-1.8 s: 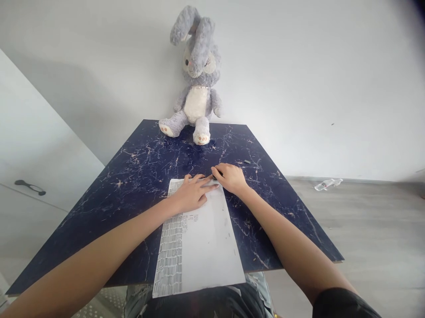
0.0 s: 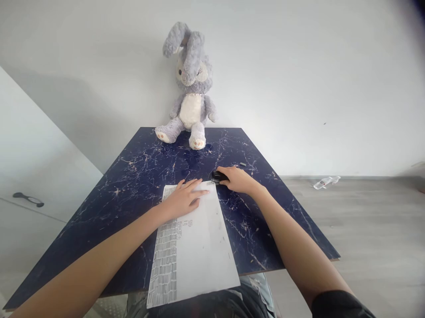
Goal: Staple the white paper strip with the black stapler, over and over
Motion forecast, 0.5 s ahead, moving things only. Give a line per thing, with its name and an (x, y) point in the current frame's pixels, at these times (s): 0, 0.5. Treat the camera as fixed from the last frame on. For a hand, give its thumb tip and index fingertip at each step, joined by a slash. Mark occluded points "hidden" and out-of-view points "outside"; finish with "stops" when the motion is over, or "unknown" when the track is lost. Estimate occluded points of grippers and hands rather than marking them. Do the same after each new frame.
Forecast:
left hand: (199, 200)/(209, 193) (195, 194)/(200, 191)
right hand: (223, 181)/(219, 177) (221, 173)/(223, 169)

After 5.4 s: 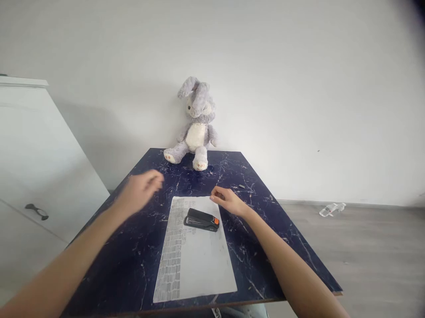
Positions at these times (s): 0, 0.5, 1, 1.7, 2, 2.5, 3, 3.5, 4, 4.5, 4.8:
white paper sheet with pencil drawing: (195, 245) (200, 244) (204, 233) stops
black stapler with orange button: (202, 221) (202, 218) (208, 212) (207, 211) (203, 202) (208, 194) (205, 204) stops
strip of metal staples: hidden hidden hidden hidden (186, 194) (181, 198) (179, 186) (179, 188) (186, 201) stops
left hand: (156, 180)/(159, 182) (184, 201)/(195, 198) (194, 200)/(199, 199) (188, 188)/(196, 196) (182, 186)/(190, 189) (182, 189)/(184, 186) (184, 186)/(185, 186) (185, 187)/(186, 184) (194, 205)/(196, 203) stops
right hand: (211, 199)/(211, 202) (206, 226)/(204, 220) (217, 206)/(208, 205) (212, 219)/(204, 210) (210, 207)/(197, 201) (212, 200)/(203, 191) (208, 212)/(206, 207) stops

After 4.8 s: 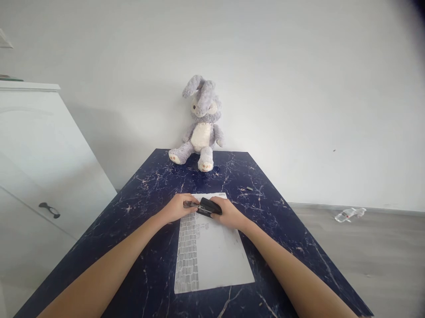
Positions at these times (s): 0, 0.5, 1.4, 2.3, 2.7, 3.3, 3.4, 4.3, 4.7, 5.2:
strip of metal staples: (191, 203) (192, 203) (190, 202) (183, 194) (179, 190) (184, 191) (186, 194) (187, 202) (190, 203) (191, 204)
left hand: (197, 208)/(200, 205) (195, 202)/(199, 205) (198, 203)/(198, 205) (189, 194)/(197, 196) (180, 187)/(184, 190) (189, 191)/(192, 193) (193, 194)/(195, 194) (195, 205)/(197, 203) (192, 206)/(195, 207) (198, 212)/(199, 208)

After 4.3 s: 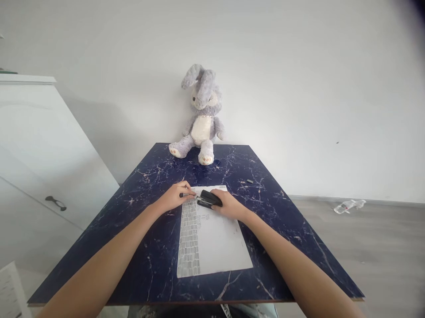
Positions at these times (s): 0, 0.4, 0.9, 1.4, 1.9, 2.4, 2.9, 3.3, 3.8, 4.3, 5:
white paper sheet with pencil drawing: (211, 229) (211, 229) (211, 229) (211, 229) (249, 232) (245, 235) (163, 232) (155, 230) (203, 236) stops
black stapler with orange button: (210, 200) (212, 199) (213, 202) (209, 205) (245, 207) (155, 206) (155, 206) (155, 206) (155, 206) (202, 214) (210, 202)
strip of metal staples: (188, 194) (191, 195) (191, 196) (177, 187) (164, 178) (152, 171) (94, 178) hidden hidden hidden hidden
left hand: (195, 197)/(198, 195) (193, 198)/(196, 198) (199, 204)/(200, 199) (201, 209)/(200, 200) (196, 190)/(196, 192) (151, 166)/(152, 169) (94, 173)/(93, 178) (104, 169)/(103, 175) (181, 189)/(183, 189) (189, 193)/(193, 194) (191, 187)/(196, 187)
right hand: (214, 206)/(211, 201) (216, 207)/(212, 201) (213, 209)/(210, 202) (208, 212)/(205, 204) (246, 211)/(241, 203) (227, 193)/(229, 181) (159, 189)/(164, 178) (156, 197)/(145, 197) (199, 199)/(190, 197) (209, 221)/(205, 207) (228, 193)/(218, 189)

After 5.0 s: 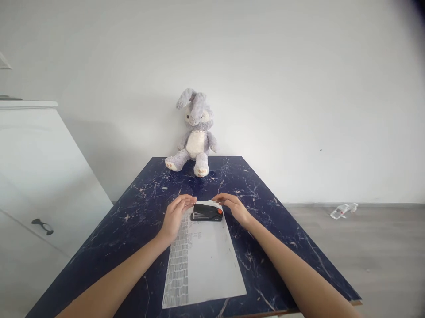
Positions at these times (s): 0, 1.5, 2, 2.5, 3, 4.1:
black stapler with orange button: (207, 213) (199, 213) (225, 196) (218, 204) (216, 207) (208, 210)
strip of metal staples: hidden (188, 206) (182, 206) (182, 205) (185, 205) (200, 218)
left hand: (188, 198)/(193, 198) (193, 206)/(193, 202) (190, 203)/(189, 200) (192, 205)/(187, 204) (193, 206)/(191, 200) (206, 222)/(195, 215)
right hand: (224, 202)/(214, 199) (209, 218)/(197, 215) (226, 201)/(226, 196) (220, 209)/(221, 204) (218, 212)/(218, 206) (210, 223)/(203, 221)

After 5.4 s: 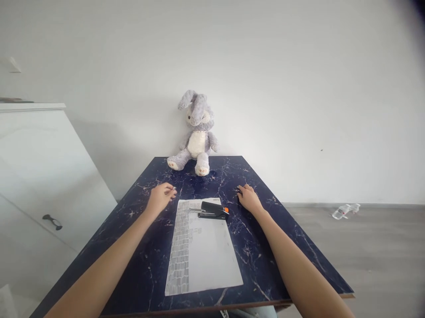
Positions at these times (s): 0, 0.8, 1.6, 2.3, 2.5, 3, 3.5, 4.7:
white paper sheet with pencil drawing: (202, 244) (202, 244) (202, 244) (202, 244) (202, 244) (191, 254) (189, 253) (198, 260)
black stapler with orange button: (213, 210) (211, 210) (212, 209) (209, 217) (208, 219) (231, 196) (226, 200) (219, 202)
left hand: (176, 190)/(175, 191) (197, 212)/(198, 210) (194, 213)/(196, 212) (198, 217)/(202, 212) (198, 215)/(199, 210) (200, 224)/(211, 212) (199, 224)/(211, 210) (202, 227)/(216, 212)
right hand: (240, 192)/(237, 187) (208, 212)/(206, 206) (209, 213)/(207, 207) (204, 218)/(204, 214) (205, 221)/(203, 213) (229, 196)/(227, 191) (222, 202)/(219, 197) (217, 196)/(221, 205)

